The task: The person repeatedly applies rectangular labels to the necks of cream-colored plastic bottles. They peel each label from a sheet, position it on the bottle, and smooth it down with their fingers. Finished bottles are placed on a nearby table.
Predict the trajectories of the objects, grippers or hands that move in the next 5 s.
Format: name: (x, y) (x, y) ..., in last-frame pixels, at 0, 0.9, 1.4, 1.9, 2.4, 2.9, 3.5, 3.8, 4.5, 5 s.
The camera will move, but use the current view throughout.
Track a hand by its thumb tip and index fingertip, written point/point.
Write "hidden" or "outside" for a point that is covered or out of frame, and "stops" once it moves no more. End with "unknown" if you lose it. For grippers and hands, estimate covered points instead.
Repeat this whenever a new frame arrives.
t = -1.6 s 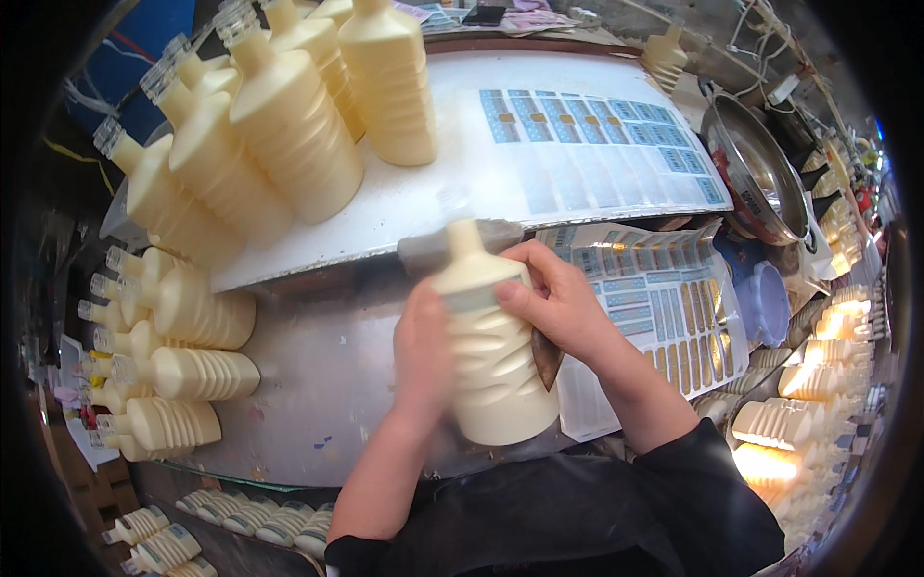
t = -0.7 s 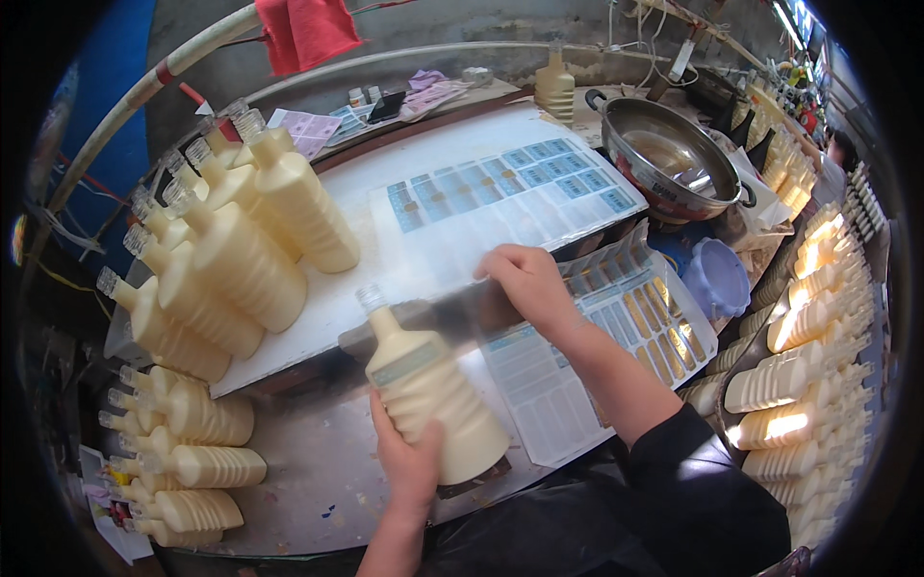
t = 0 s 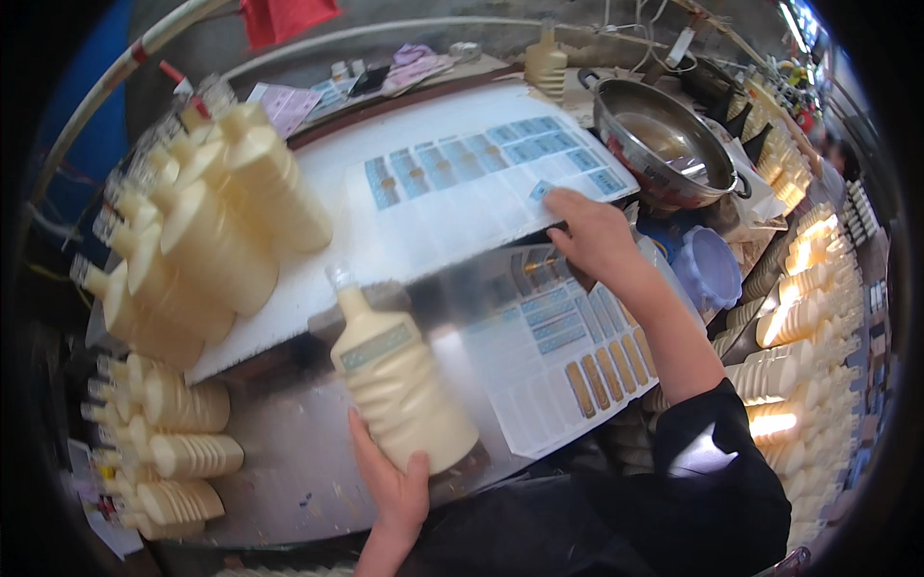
flat brown scraper: (580, 270) (542, 389) (506, 471) (501, 470) (495, 467) (492, 470) (497, 470) (499, 471) (494, 470) (499, 443)
blue barcode label: (543, 192) (435, 450) stops
left hand: (423, 451)/(354, 407) (422, 456)/(372, 421) (418, 434)/(369, 416) (430, 435)/(372, 417) (418, 432)/(371, 415) (416, 435)/(370, 416) (420, 438)/(370, 416) (422, 438)/(369, 416) (430, 440)/(371, 417) (438, 442)/(370, 416)
right hand: (564, 228)/(553, 201) (479, 429)/(456, 427) (469, 449)/(464, 413) (449, 425)/(460, 371) (437, 427)/(453, 364) (436, 428)/(450, 367) (439, 427)/(451, 365) (441, 429)/(452, 366) (439, 422)/(452, 365) (458, 387)/(454, 365)

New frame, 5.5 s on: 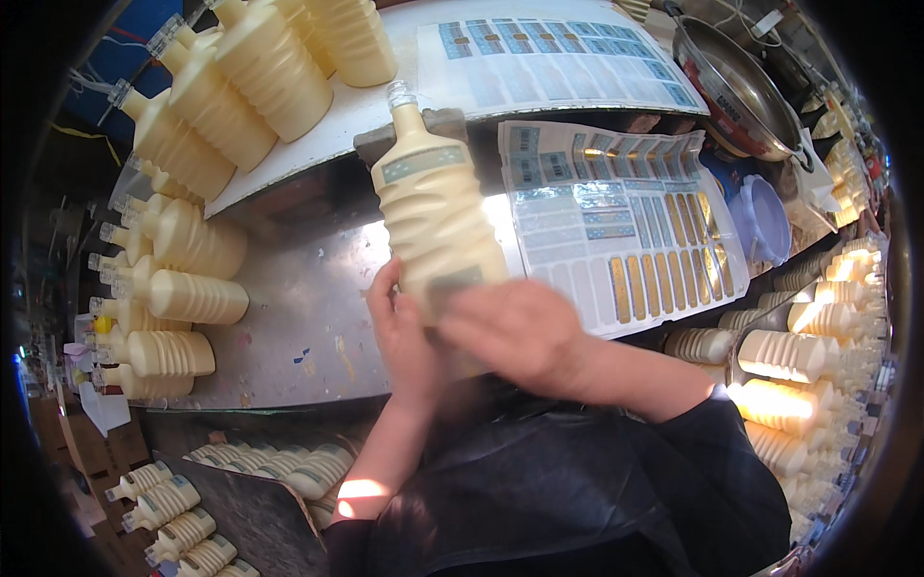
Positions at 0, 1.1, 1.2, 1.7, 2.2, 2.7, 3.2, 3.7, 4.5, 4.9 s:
cream plastic bottle: (437, 224) (441, 217) (440, 216) (438, 225) (454, 229) (470, 222) (221, 480) outside outside outside
flat brown scraper: (450, 299) (461, 290) (461, 289) (516, 275) (507, 289) (541, 297) (426, 196) (384, 140) (438, 165) (472, 261)
blue barcode label: (456, 288) (463, 286) (457, 293) (463, 296) (471, 301) (484, 313) hidden hidden hidden hidden
left hand: (404, 292)/(386, 259) (386, 277)/(392, 253) (393, 275)/(394, 253) (416, 277)/(382, 253) (401, 125)/(388, 105) (384, 115)/(361, 110) (160, 529)/(163, 538) outside (178, 575)/outside (152, 263)/(138, 268)
right hand: (474, 336)/(459, 314) (451, 348)/(431, 327) (480, 304)/(474, 282) (516, 271)/(525, 240) (510, 283)/(510, 254) (522, 290)/(512, 277) (440, 165)/(413, 148) (379, 124)/(359, 124) (432, 141)/(414, 137) (469, 240)/(455, 222)

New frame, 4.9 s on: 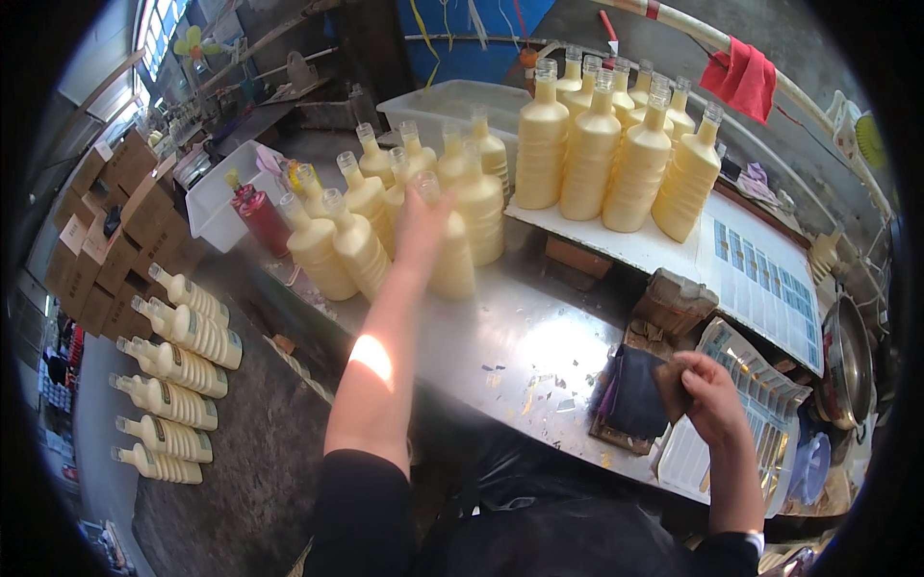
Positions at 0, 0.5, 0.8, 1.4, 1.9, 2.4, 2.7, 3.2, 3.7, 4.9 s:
cream plastic bottle: (449, 251) (588, 299) (654, 358) (637, 357) (639, 351) (642, 350) (649, 356) (653, 370) stops
flat brown scraper: (673, 388) (689, 423) (673, 435) (712, 469) (698, 490) (683, 511) (673, 523) hidden hidden (702, 382)
blue patterned strip label: hidden hidden (726, 425) (726, 425) (720, 427) (684, 455) (684, 478) (680, 315) (685, 332) (672, 329)
left hand: (445, 193)/(418, 180) (626, 227)/(595, 211) (690, 280)/(671, 265) (651, 356)/(637, 328) (645, 360)/(626, 317) (649, 366)/(630, 320) (651, 364)/(630, 321) (658, 354)/(637, 297) (667, 317)/(661, 305) (647, 307)/(649, 301)
right hand: (685, 374)/(676, 359) (684, 385)/(670, 384) (662, 389)/(671, 356) (721, 431)/(717, 431) (699, 448)/(708, 428) (651, 501)/(668, 478) (678, 484)/(677, 482) (703, 356)/(699, 342) (710, 357)/(703, 343) (702, 322)/(690, 322)

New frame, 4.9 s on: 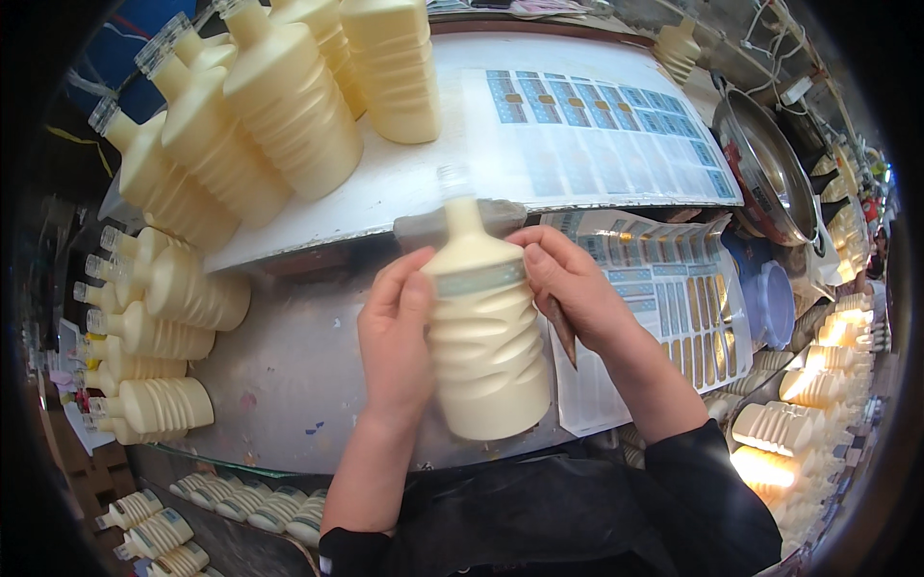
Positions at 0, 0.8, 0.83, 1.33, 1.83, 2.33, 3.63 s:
flat brown scraper: (562, 329) (557, 338) (557, 337) (578, 340) (562, 340) (576, 331) (546, 350)
left hand: (419, 277)/(426, 257) (441, 280)/(432, 252) (441, 280)/(431, 252) (467, 317)/(430, 264) (456, 283)/(440, 262) (476, 309)/(426, 265) (429, 285)/(421, 260)
right hand: (517, 249)/(504, 246) (511, 261)/(500, 248) (511, 260)/(500, 247) (542, 258)/(519, 242) (513, 268)/(512, 246) (538, 250)/(519, 244) (501, 270)/(504, 255)

